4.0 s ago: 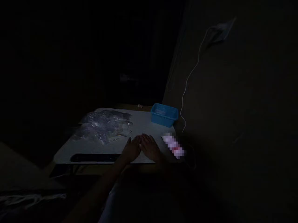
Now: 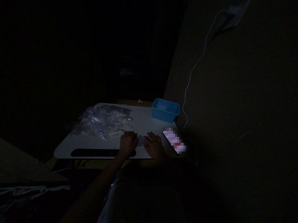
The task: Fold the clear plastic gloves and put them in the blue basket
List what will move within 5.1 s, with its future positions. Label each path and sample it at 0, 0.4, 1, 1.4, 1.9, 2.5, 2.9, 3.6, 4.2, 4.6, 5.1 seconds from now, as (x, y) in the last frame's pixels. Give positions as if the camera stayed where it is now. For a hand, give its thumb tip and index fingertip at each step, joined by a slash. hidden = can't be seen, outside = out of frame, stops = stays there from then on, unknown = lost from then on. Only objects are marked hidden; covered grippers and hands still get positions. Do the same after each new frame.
left hand: (136, 137)/(137, 137) (136, 139)/(135, 137) (137, 139)/(135, 137) (138, 139)/(136, 137) (137, 139)/(135, 137) (142, 141)/(145, 136) (141, 143)/(143, 135) (140, 144)/(143, 136) (142, 143)/(142, 135) (134, 135)/(137, 131) (140, 142)/(142, 135)
right hand: (144, 144)/(143, 137) (146, 143)/(145, 136) (148, 138)/(148, 137) (149, 136)/(148, 137) (146, 135)/(146, 137) (146, 136)/(145, 136) (145, 137)/(143, 132) (139, 143)/(141, 135) (145, 142)/(148, 134) (145, 143)/(148, 134) unknown

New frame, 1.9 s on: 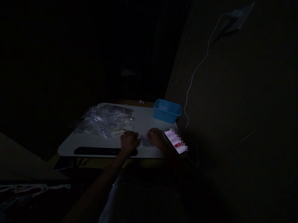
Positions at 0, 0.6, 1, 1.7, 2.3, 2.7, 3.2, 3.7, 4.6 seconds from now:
left hand: (138, 139)/(137, 137) (144, 141)/(147, 136) (143, 142)/(145, 135) (142, 144)/(145, 136) (143, 143)/(144, 135) (136, 134)/(138, 130) (142, 142)/(144, 135) (141, 143)/(144, 135) (142, 145)/(146, 137)
right hand: (148, 135)/(147, 137) (147, 136)/(147, 136) (147, 137)/(145, 132) (141, 143)/(143, 135) (147, 142)/(150, 134) (147, 143)/(150, 134) unknown

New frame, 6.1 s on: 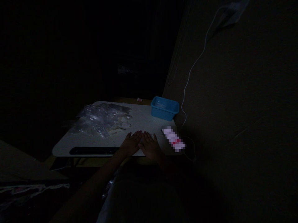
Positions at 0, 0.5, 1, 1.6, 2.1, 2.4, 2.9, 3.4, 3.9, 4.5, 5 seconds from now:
right hand: (139, 145)/(141, 135) (147, 140)/(150, 133) (142, 143)/(144, 134) (144, 142)/(147, 134) (146, 140)/(148, 133) (142, 143)/(143, 134) (144, 141)/(147, 133) (140, 143)/(142, 134) (148, 140)/(150, 133) (140, 144)/(141, 135) (147, 141)/(147, 135)

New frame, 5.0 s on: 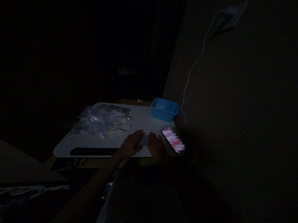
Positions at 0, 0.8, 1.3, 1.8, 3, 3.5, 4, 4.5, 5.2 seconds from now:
left hand: (141, 147)/(144, 134) (139, 148)/(144, 139) (139, 140)/(142, 139) (138, 138)/(139, 131) (140, 143)/(142, 135) stops
right hand: (147, 142)/(147, 136) (149, 145)/(146, 145) (147, 144)/(146, 139) (151, 136)/(149, 137) (145, 140)/(150, 133) (138, 142)/(140, 134) (148, 142)/(148, 134) (149, 141)/(144, 138) (149, 136)/(146, 137)

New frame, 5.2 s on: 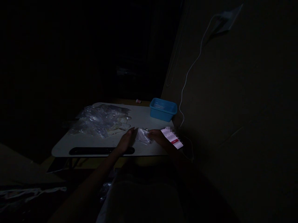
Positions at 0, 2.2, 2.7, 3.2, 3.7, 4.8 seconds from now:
right hand: (148, 135)/(146, 136) (147, 143)/(148, 142) (147, 140)/(146, 136) (144, 137)/(143, 132) (144, 136)/(146, 137) unknown

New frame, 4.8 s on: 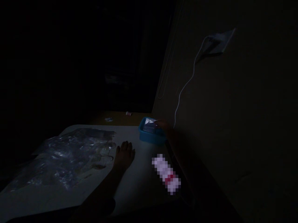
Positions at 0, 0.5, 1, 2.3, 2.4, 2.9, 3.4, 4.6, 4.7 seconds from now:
clear plastic glove: hidden hidden hidden (100, 150) (100, 149) (101, 147) (120, 159) (134, 175) (133, 176)
left hand: (133, 150)/(131, 144) (133, 151)/(131, 144) (133, 150)/(131, 144) (93, 170)/(93, 162) (94, 169)/(94, 163) (93, 169)/(93, 165) (94, 175)/(94, 164) (122, 191)/(123, 177) (123, 194)/(123, 179)

